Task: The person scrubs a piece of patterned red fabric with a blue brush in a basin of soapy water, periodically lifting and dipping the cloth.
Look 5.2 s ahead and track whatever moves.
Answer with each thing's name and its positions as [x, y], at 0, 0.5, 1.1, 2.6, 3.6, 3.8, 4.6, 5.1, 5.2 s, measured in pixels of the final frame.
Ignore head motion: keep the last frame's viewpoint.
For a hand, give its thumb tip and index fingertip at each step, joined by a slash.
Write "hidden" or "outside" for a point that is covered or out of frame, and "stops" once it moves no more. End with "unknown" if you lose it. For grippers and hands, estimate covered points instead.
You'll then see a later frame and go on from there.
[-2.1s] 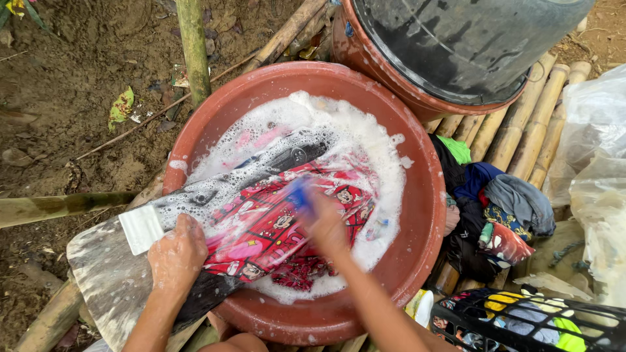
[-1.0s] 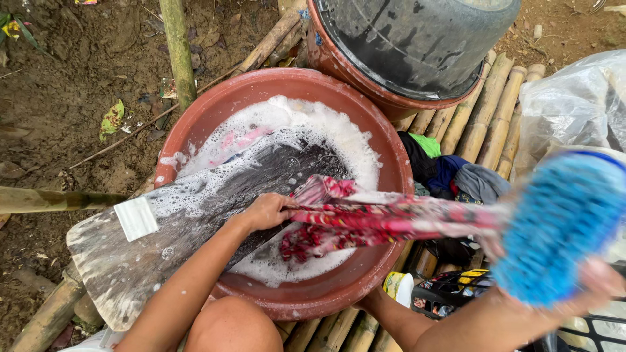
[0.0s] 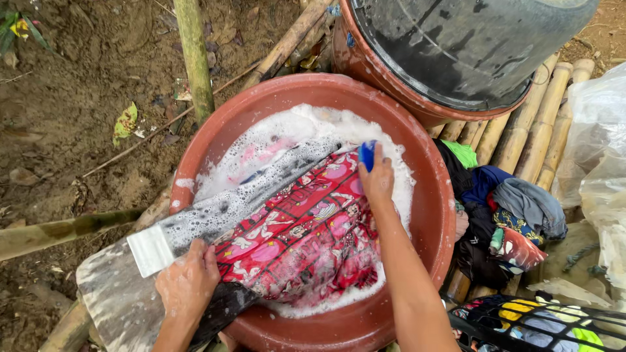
red patterned fabric: [298, 233] [302, 237] [296, 241] [450, 288] [319, 225] [298, 235] [317, 230] [329, 236] [326, 236]
blue scrub brush: [368, 155] [359, 156] [315, 204] outside [255, 206] [310, 170] [243, 228] [275, 231] [254, 257]
left hand: [212, 248]/[204, 256] [212, 250]/[204, 254] [210, 253]/[202, 253] [313, 272]/[298, 267] [217, 247]/[209, 247] [215, 250]/[207, 248] stops
right hand: [350, 164]/[367, 142] [345, 164]/[360, 139] [316, 228]/[322, 201] outside [265, 231]/[259, 202] [309, 189]/[311, 162] [252, 258]/[256, 218] [282, 257]/[286, 225] [273, 262]/[272, 246]

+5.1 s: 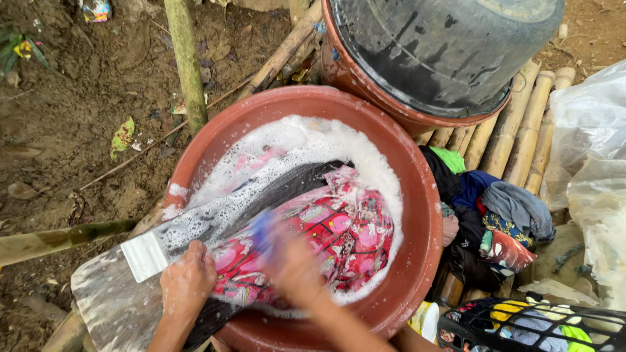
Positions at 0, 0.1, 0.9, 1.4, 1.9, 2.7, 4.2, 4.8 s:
red patterned fabric: [318, 237] [315, 236] [350, 246] [466, 304] [310, 226] [291, 234] [333, 224] [286, 257]
blue scrub brush: [264, 233] [245, 260] [435, 213] outside [240, 215] [353, 157] [343, 263] [445, 164]
left hand: [209, 253]/[202, 250] [209, 255]/[202, 250] [321, 251]/[318, 240] [288, 299]/[290, 280] [212, 244]/[202, 248] [207, 251]/[201, 252] [311, 245]/[321, 242] [164, 292]/[180, 264]
right hand: [271, 258]/[274, 226] [264, 263]/[262, 248] [463, 229]/[440, 178] outside [247, 240]/[249, 207] [336, 165]/[352, 143] [349, 259]/[346, 256] [441, 173]/[443, 158]

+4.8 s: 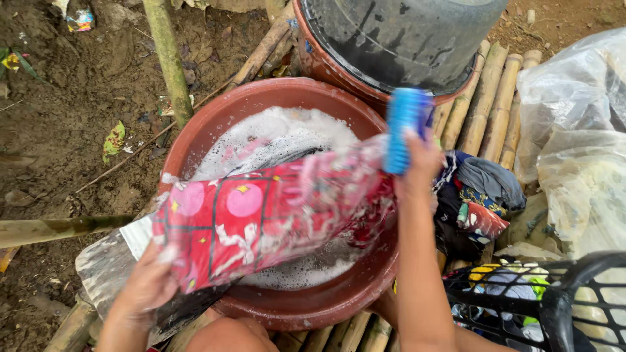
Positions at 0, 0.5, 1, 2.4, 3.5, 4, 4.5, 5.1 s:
blue scrub brush: [406, 129] [302, 142] [298, 133] [273, 167] [474, 131] [286, 159] [282, 153] [349, 156]
left hand: [169, 250]/[182, 228] [208, 251]/[192, 253] [207, 253]/[190, 253] [208, 252]/[192, 254] [169, 297]/[169, 243] [211, 253]/[200, 263] [215, 253]/[203, 264] [217, 251]/[205, 260]
right hand: [402, 136]/[405, 125] [295, 165]/[298, 149] [287, 150]/[292, 139] [269, 179]/[286, 176] [462, 142]/[473, 125] [282, 180]/[290, 177] [281, 167]/[291, 173] [334, 165]/[341, 153]

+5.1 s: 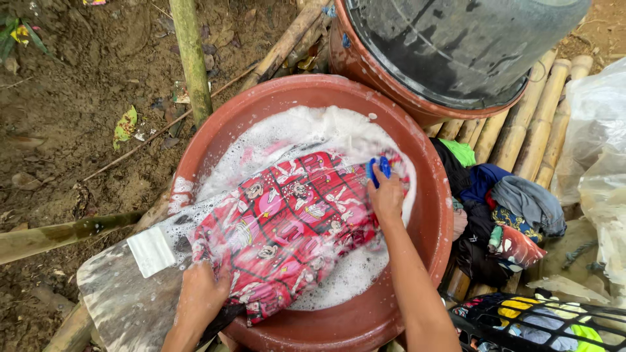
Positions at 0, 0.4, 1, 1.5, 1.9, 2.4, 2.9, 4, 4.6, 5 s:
red patterned fabric: [291, 227] [291, 229] [310, 214] [327, 273] [312, 207] [305, 207] [306, 207] [316, 205] [302, 271] [307, 219]
blue scrub brush: [378, 171] [330, 162] [394, 196] outside [235, 234] [236, 248] [238, 247] [385, 196] [597, 162] [235, 243]
left hand: [226, 268]/[212, 278] [228, 273]/[211, 281] [295, 267]/[293, 250] [224, 336]/[224, 268] [226, 251]/[207, 238] [226, 257]/[207, 240] [228, 256]/[209, 239] [286, 230]/[285, 229] [178, 327]/[181, 315] [227, 264]/[208, 258]
right hand: [359, 180]/[368, 166] [323, 182]/[329, 173] [391, 198]/[400, 201] [611, 193]/outside [246, 249]/[236, 226] [260, 257]/[248, 243] [263, 246]/[264, 222] [380, 197]/[395, 195] [571, 172]/[588, 161] [253, 245]/[244, 231]

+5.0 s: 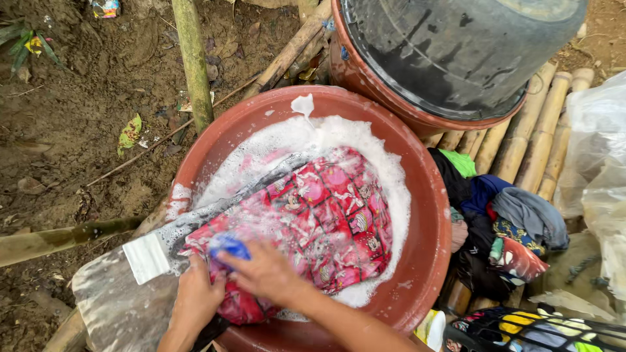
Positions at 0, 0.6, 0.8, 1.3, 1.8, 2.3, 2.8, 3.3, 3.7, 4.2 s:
red patterned fabric: [303, 227] [290, 236] [285, 235] [285, 233] [302, 233] [320, 238] [298, 250] [291, 240] [293, 238] [292, 234]
blue scrub brush: [229, 250] [288, 184] [358, 154] [370, 175] [378, 178] [426, 216] [440, 151] [366, 165] [290, 186] [319, 197]
left hand: [222, 271]/[203, 265] [224, 271]/[202, 261] [225, 270]/[204, 259] [224, 271]/[205, 262] [238, 268]/[212, 225] [258, 309]/[255, 308] [229, 297]/[207, 264] [225, 276]/[203, 267] [226, 278]/[200, 251] [224, 279]/[199, 251]
right hand: [248, 252]/[238, 238] [288, 204]/[286, 193] [344, 161]/[353, 144] [357, 180]/[369, 166] [372, 175]/[380, 159] [422, 216]/[426, 215] [427, 159]/[453, 137] [342, 170]/[345, 157] [293, 203]/[287, 186] [317, 216]/[317, 206]

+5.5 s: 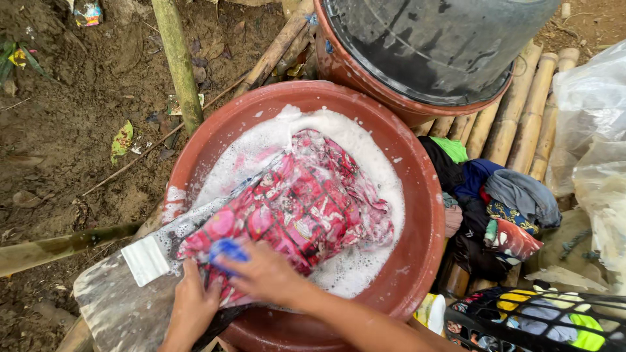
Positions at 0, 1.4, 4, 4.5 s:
red patterned fabric: [293, 213] [306, 224] [313, 235] [306, 236]
blue scrub brush: [228, 254] [354, 214] [304, 195] [316, 175]
left hand: [221, 277]/[197, 260] [253, 289]/[254, 252] [237, 258]/[226, 259] [238, 258]/[226, 259]
right hand: [244, 270]/[229, 245] [352, 220]/[359, 211] [306, 212]/[317, 205] [308, 193]/[310, 182]

